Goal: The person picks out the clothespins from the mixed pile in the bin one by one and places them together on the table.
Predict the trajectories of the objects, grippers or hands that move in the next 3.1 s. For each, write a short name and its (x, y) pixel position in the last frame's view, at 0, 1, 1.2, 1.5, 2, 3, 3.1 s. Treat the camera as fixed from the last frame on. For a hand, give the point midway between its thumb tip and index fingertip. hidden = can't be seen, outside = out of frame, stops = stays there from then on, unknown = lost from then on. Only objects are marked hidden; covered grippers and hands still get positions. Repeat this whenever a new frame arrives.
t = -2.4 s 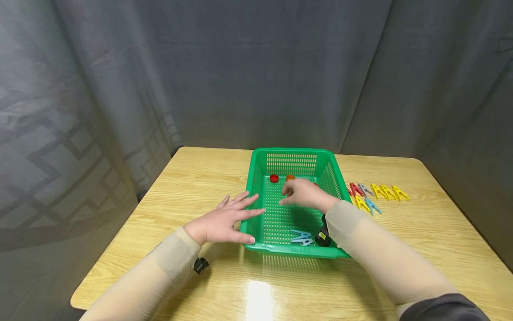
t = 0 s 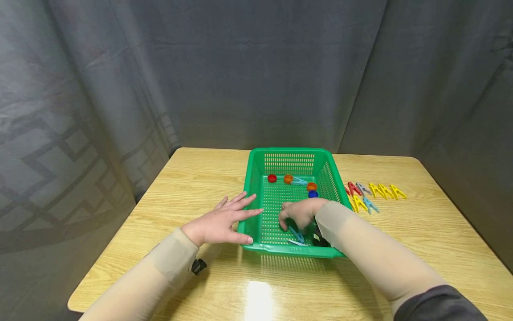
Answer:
light blue clothespin: (297, 234) (290, 218) (290, 218) (289, 217) (284, 210) (280, 196) (282, 195)
right hand: (300, 234) (298, 225) (301, 225) (301, 221) (293, 213) (289, 202) (290, 201)

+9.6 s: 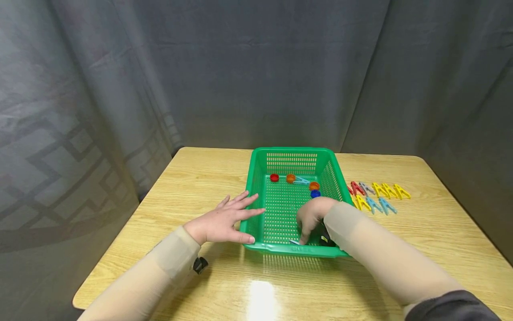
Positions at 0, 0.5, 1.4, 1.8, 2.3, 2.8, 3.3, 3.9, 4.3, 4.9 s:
pale gray-blue clothespin: (296, 242) (292, 243) hidden hidden hidden hidden (295, 232) (288, 222) (290, 220) (287, 209)
right hand: (306, 242) (312, 254) (291, 249) (286, 243) (287, 227) (287, 224) (292, 230) (293, 229) (297, 226) (297, 214)

